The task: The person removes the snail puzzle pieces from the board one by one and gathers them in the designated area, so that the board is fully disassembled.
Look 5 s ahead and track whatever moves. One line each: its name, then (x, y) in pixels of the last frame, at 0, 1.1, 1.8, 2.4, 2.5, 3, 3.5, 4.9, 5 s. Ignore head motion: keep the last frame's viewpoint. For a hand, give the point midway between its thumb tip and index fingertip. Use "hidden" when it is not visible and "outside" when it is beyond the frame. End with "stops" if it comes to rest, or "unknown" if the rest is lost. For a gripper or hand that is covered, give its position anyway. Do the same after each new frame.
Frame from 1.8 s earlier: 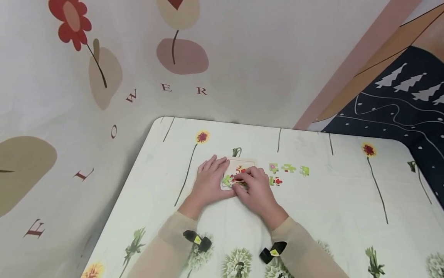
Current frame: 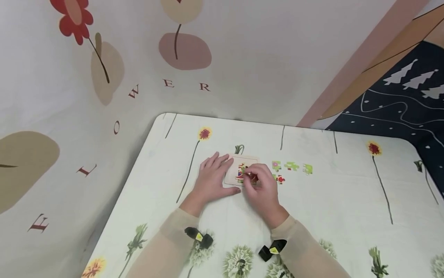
green corner puzzle piece: (244, 177) (283, 176) (291, 180) (291, 180) (291, 180) (290, 180) (287, 185) (279, 194) (279, 194)
right hand: (239, 173) (278, 179) (288, 181) (288, 180) (289, 180) (287, 181) (283, 184) (271, 200) (271, 200)

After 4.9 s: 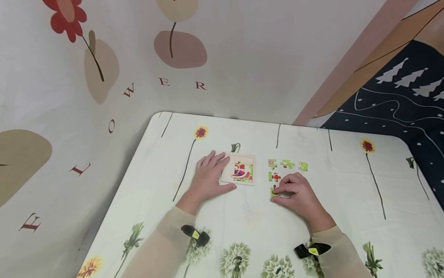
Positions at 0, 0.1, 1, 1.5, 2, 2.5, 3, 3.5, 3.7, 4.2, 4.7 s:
red and yellow snail shell puzzle piece: (239, 167) (239, 167) (239, 166) (239, 167) (239, 167) (239, 167) (239, 166) (240, 167) (243, 167) (260, 167) (280, 172)
right hand: (267, 198) (267, 197) (234, 166) (232, 167) (232, 167) (233, 167) (232, 166) (233, 167) (236, 167) (255, 169) (276, 173)

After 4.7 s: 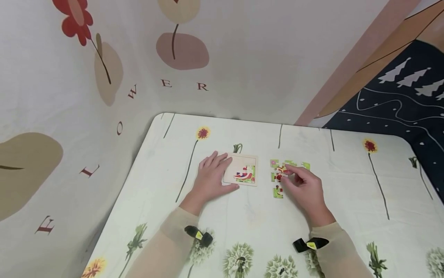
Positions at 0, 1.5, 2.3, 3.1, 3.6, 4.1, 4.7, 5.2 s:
red and yellow snail shell puzzle piece: (282, 171) (296, 184) (293, 179) stops
right hand: (279, 173) (292, 184) (289, 177) (247, 179) (238, 174) stops

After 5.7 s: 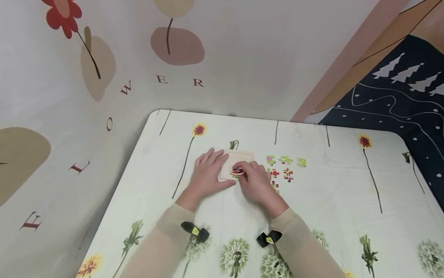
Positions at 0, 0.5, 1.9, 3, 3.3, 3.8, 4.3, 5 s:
purple and red striped puzzle piece: (237, 172) (238, 173) (266, 179) (287, 187) stops
right hand: (230, 173) (230, 174) (263, 175) (285, 183) (285, 184) (274, 180) (248, 172) (239, 169)

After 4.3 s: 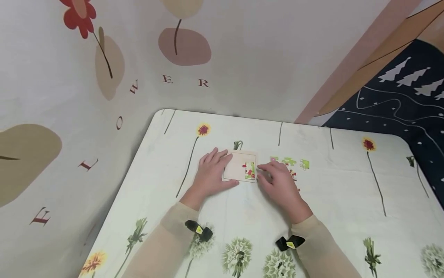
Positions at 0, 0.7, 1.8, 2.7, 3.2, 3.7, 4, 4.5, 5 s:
green edge puzzle piece with red tab: (250, 166) (249, 166) (249, 165) (272, 163) (301, 169) (309, 175) (308, 176) (305, 177) (303, 176)
right hand: (252, 172) (243, 169) (242, 167) (266, 165) (295, 170) (303, 176) (303, 174) stops

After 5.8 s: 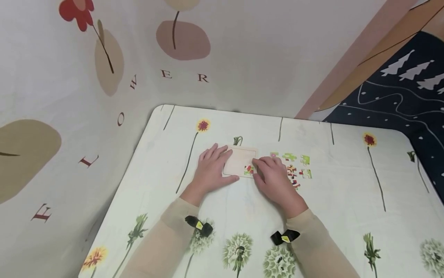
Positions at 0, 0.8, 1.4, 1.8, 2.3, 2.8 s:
green and red corner puzzle piece: (249, 170) (249, 169) (265, 169) (282, 170) (307, 178) (310, 184)
right hand: (248, 167) (243, 168) (260, 165) (279, 168) (305, 173) (306, 181)

